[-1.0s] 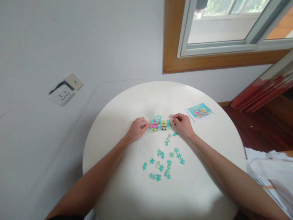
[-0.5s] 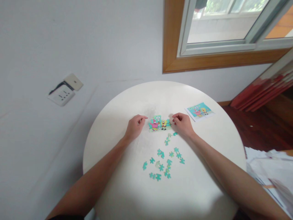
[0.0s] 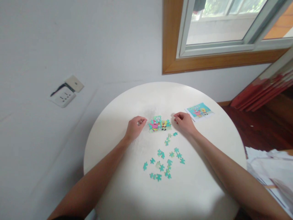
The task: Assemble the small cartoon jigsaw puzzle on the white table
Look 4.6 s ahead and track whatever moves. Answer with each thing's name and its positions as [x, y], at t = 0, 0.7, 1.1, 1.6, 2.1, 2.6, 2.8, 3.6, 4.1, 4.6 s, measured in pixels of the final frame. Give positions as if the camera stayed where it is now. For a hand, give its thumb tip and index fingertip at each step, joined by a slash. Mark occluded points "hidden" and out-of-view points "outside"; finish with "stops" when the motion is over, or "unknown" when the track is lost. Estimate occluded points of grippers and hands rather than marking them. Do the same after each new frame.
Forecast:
teal jigsaw piece: [175, 134] [175, 134] [175, 134] [175, 134] [175, 134] [175, 134] [175, 134] [176, 125] [173, 125] [170, 124]
right hand: [176, 118]/[174, 118] [176, 118]/[174, 119] [176, 118]/[174, 119] [176, 118]/[174, 118] [177, 124]/[175, 125] [177, 130]/[175, 132] [176, 136]/[174, 135] [176, 125]/[176, 126] [174, 125]/[175, 124] [171, 125]/[170, 124]

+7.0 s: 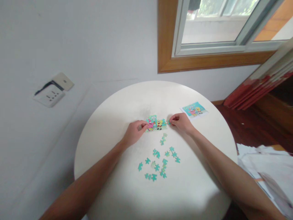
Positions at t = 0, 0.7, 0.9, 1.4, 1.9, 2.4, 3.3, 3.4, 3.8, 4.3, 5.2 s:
light green jigsaw piece: [165, 135] [165, 135] [165, 135] [165, 135] [164, 135] [169, 133] [167, 126] stops
left hand: [149, 126]/[150, 126] [150, 126]/[150, 127] [150, 126]/[150, 127] [147, 125]/[148, 126] [146, 125]/[148, 125] [147, 125]/[148, 126] [148, 125]/[149, 127] [149, 126]/[150, 127] [146, 125]/[147, 125] [151, 135]/[152, 134] [151, 161]/[151, 167]
right hand: [170, 121]/[170, 123] [168, 122]/[168, 123] [168, 122]/[168, 123] [170, 121]/[169, 123] [168, 135]/[164, 136] [171, 134]/[169, 136] [169, 126]/[167, 127] [169, 126]/[167, 127] [169, 125]/[169, 125] [170, 123]/[170, 123] [171, 121]/[171, 124]

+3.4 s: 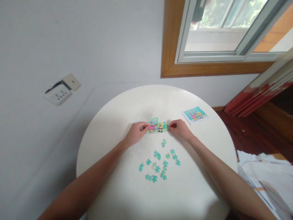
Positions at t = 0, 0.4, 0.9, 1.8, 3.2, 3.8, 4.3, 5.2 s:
pale yellow-green jigsaw piece: [154, 166] [154, 166] [154, 166] [154, 165] [146, 131] stops
left hand: [151, 127]/[152, 129] [149, 126]/[150, 127] [153, 137]/[154, 136] [152, 163]/[152, 168] [146, 130]/[147, 129] [147, 131]/[146, 130] [146, 131]/[146, 131] [145, 134]/[145, 130]

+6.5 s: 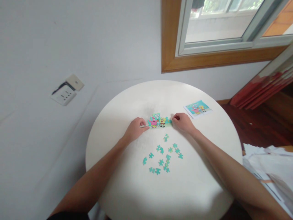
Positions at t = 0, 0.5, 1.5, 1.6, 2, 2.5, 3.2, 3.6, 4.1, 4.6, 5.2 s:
left hand: [148, 127]/[145, 126] [148, 127]/[144, 126] [151, 127]/[153, 128] [152, 127]/[152, 128] [151, 127]/[151, 128] [151, 128]/[150, 130] [156, 132]/[156, 134] stops
right hand: [174, 119]/[173, 121] [174, 119]/[173, 121] [174, 119]/[173, 121] [174, 119]/[173, 121] [174, 119]/[173, 121] [174, 119]/[173, 121] [174, 119]/[173, 121] [170, 123]/[169, 125] [171, 128]/[168, 130] [172, 130]/[170, 133] [172, 129]/[170, 132]

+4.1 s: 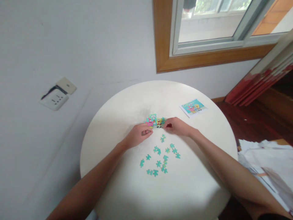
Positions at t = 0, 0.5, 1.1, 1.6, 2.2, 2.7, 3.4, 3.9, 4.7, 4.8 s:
teal jigsaw piece: [148, 157] [148, 157] [148, 157] [148, 157] [148, 157] [148, 157] [148, 157] [148, 157] [148, 152] [149, 145]
left hand: [151, 132]/[152, 134] [151, 132]/[152, 134] [152, 132]/[152, 134] [151, 132]/[152, 134] [152, 134]/[153, 135] [151, 134]/[153, 136] [149, 130]/[151, 130] [144, 127]/[145, 129] [142, 127]/[143, 128] [145, 130]/[146, 130]
right hand: [168, 129]/[164, 131] [168, 130]/[166, 133] [168, 130]/[167, 133] [175, 137]/[172, 139] [175, 164]/[167, 160] [175, 166]/[167, 159] [164, 171]/[160, 169] [152, 157]/[150, 155] [152, 151]/[149, 154] [153, 145]/[151, 148]

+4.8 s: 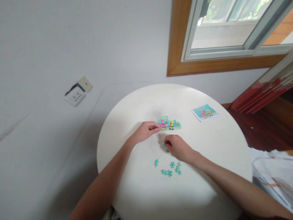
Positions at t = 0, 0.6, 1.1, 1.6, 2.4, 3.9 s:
teal jigsaw piece: [164, 145] [166, 132] [166, 130] [156, 125] stops
left hand: [160, 130]/[160, 130] [166, 135]/[166, 135] [164, 130]/[165, 131] [155, 125]/[156, 126] [155, 126]/[156, 126] [157, 131]/[158, 123]
right hand: [168, 145]/[166, 148] [168, 132]/[167, 133] [169, 129]/[170, 128] [175, 125]/[173, 127] [179, 124]/[176, 125] [183, 125]/[178, 125]

